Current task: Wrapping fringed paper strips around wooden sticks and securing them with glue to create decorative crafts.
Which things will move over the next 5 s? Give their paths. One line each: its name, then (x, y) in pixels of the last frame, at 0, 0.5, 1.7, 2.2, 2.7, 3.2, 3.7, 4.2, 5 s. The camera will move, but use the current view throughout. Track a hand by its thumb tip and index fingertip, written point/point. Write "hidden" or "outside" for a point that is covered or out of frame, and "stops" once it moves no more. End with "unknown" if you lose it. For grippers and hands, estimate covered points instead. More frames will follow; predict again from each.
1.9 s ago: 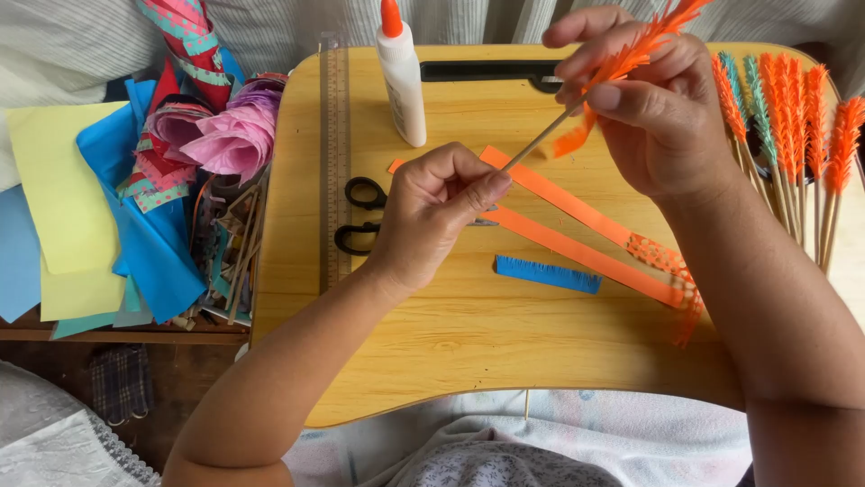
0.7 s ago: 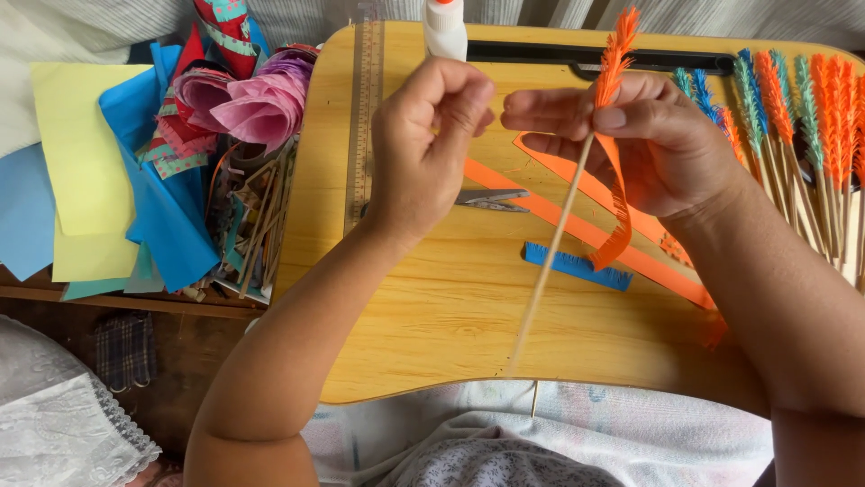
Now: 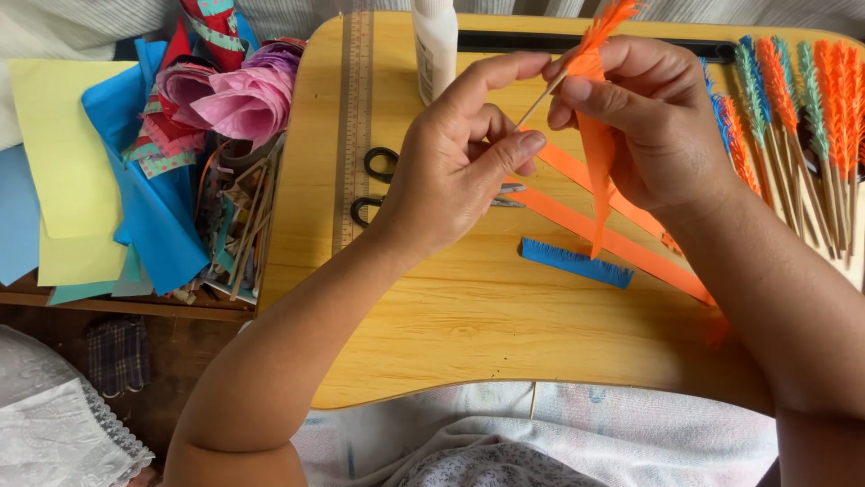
wooden stick wrapped with orange fringed paper: (558, 81) (556, 73) (540, 81) (540, 89) (551, 85) (554, 85) (555, 76) (554, 82) (589, 101)
left hand: (540, 137)/(541, 62) (525, 117)/(548, 50) (517, 116)/(524, 133) (520, 126)/(514, 142) (527, 124)/(557, 138) (530, 134)/(552, 145) (524, 126)/(545, 141) (524, 131)/(545, 143) (551, 153)/(570, 161)
right hand: (568, 86)/(564, 78) (566, 89)/(573, 72) (554, 83)/(561, 78) (549, 87)/(551, 85) (562, 72)/(569, 71) (563, 74)/(596, 39) (562, 75)/(613, 13) (557, 75)/outside (594, 110)/(673, 11)

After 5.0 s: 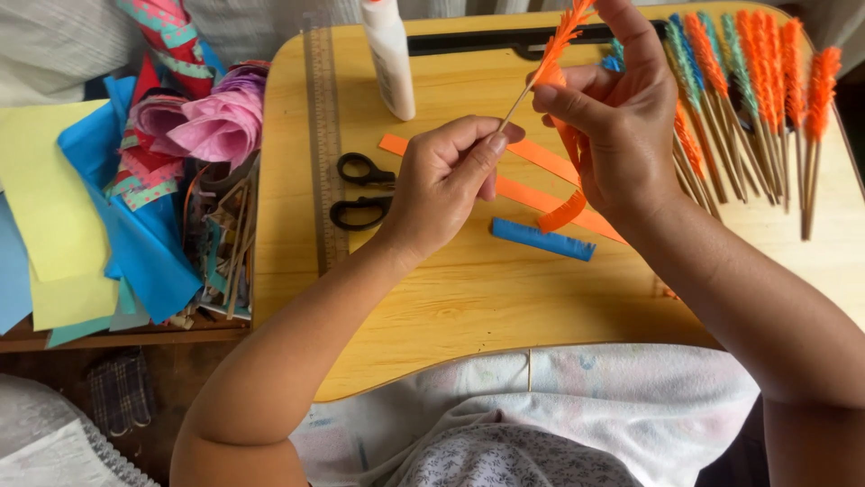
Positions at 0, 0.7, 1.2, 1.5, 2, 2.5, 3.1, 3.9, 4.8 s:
wooden stick wrapped with orange fringed paper: (530, 87) (567, 145) (562, 132) (572, 133) (576, 137) (571, 139) (587, 131) (583, 135) (576, 134)
left hand: (501, 136)/(521, 142) (540, 184)/(555, 176) (534, 179)/(543, 135) (538, 183)/(545, 160) (544, 184)/(546, 190) (539, 182)/(552, 185) (536, 182)/(556, 199) (536, 186)/(547, 194) (538, 182)/(540, 186)
right hand: (536, 94)/outside (572, 143)/(660, 46) (597, 143)/(642, 48) (609, 124)/(601, 50) (623, 106)/(589, 52) (586, 146)/(616, 53) (599, 126)/(672, 31) (594, 127)/(689, 37) (585, 127)/(682, 37)

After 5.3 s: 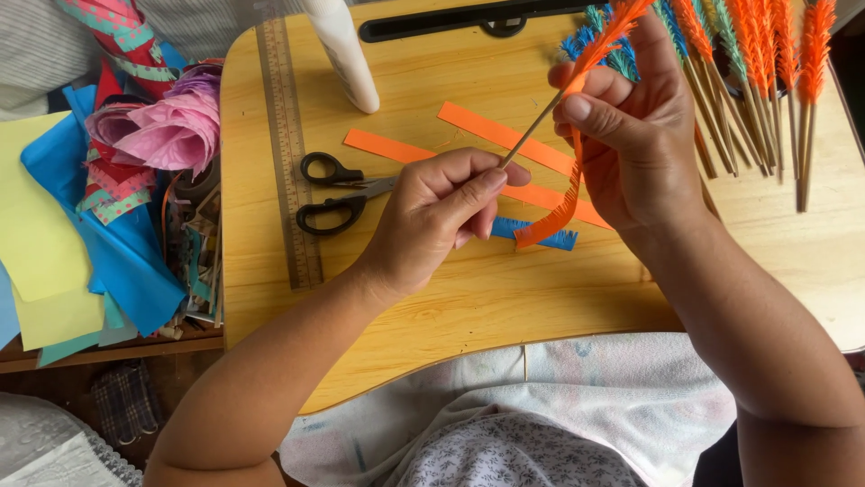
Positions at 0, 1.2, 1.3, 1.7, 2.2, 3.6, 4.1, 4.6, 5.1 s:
left hand: (500, 174)/(525, 183) (503, 181)/(524, 176) (505, 181)/(526, 171) (502, 179)/(521, 165) (500, 175)/(515, 171) (502, 185)/(517, 165) (499, 183)/(509, 159) (506, 185)/(526, 176) (508, 189)/(522, 171)
right hand: (567, 106)/outside (567, 103)/outside (564, 103)/(650, 1) (555, 103)/(638, 3) (556, 102)/(635, 5) (563, 99)/outside stops

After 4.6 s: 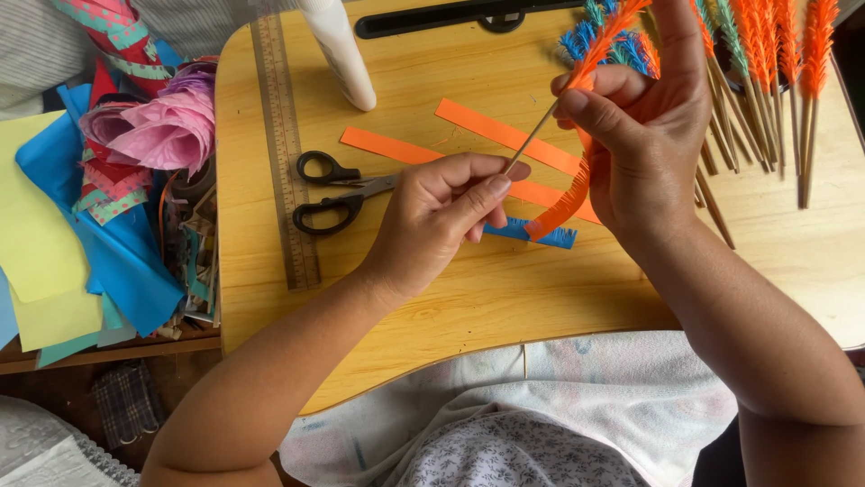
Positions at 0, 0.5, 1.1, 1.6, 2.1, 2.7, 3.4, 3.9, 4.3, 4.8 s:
left hand: (505, 183)/(525, 174) (507, 187)/(521, 169) (505, 187)/(517, 160) (505, 185)/(514, 161) (495, 172)/(512, 173) (505, 181)/(508, 172) (495, 182)/(519, 152) (497, 184)/(507, 165) stops
right hand: (559, 97)/outside (560, 101)/outside (565, 101)/(590, 6) (565, 107)/(634, 2) (560, 105)/(651, 5) (555, 110)/outside (574, 107)/outside (555, 98)/outside (555, 103)/outside (551, 107)/outside

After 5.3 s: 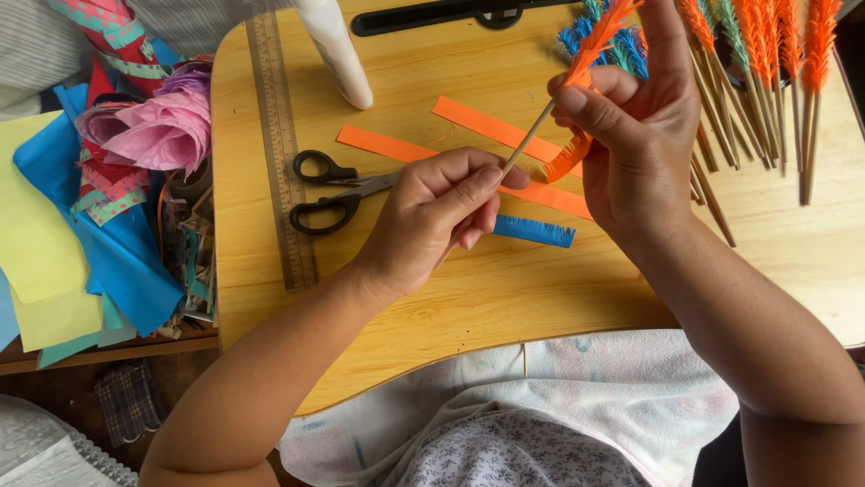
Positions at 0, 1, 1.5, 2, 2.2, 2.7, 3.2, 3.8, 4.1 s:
left hand: (495, 176)/(523, 185) (489, 169)/(505, 180) (494, 173)/(501, 180) (497, 173)/(496, 184) (498, 178)/(495, 186) (501, 178)/(484, 184) (500, 173)/(529, 187) (499, 174)/(516, 189) (495, 174)/(513, 184)
right hand: (558, 96)/outside (559, 93)/outside (553, 100)/outside (551, 102)/outside (552, 105)/outside (548, 109)/(644, 3) (555, 98)/outside stops

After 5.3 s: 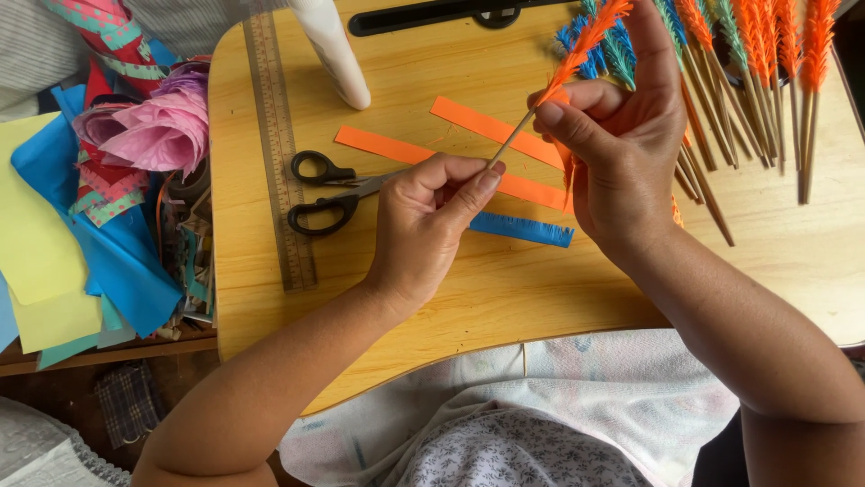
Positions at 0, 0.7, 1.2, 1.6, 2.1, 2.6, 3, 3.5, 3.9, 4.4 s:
wooden stick wrapped with orange fringed paper: (531, 112) (529, 105) (547, 118) (553, 135) (548, 134) (542, 133) (537, 132) (538, 138) stops
left hand: (497, 175)/(495, 188) (493, 172)/(497, 174) (504, 185)/(514, 187) (510, 205)/(519, 204) (510, 193)/(521, 193) (506, 188)/(508, 176) (509, 184)/(512, 196) (509, 190)/(514, 184) (510, 192)/(508, 188) (512, 193)/(501, 197)
right hand: (538, 111)/(635, 3) (571, 95)/outside (569, 112)/outside (569, 126)/outside (556, 124)/outside (548, 122)/outside (542, 118)/outside (540, 127)/outside (536, 126)/outside (531, 126)/outside

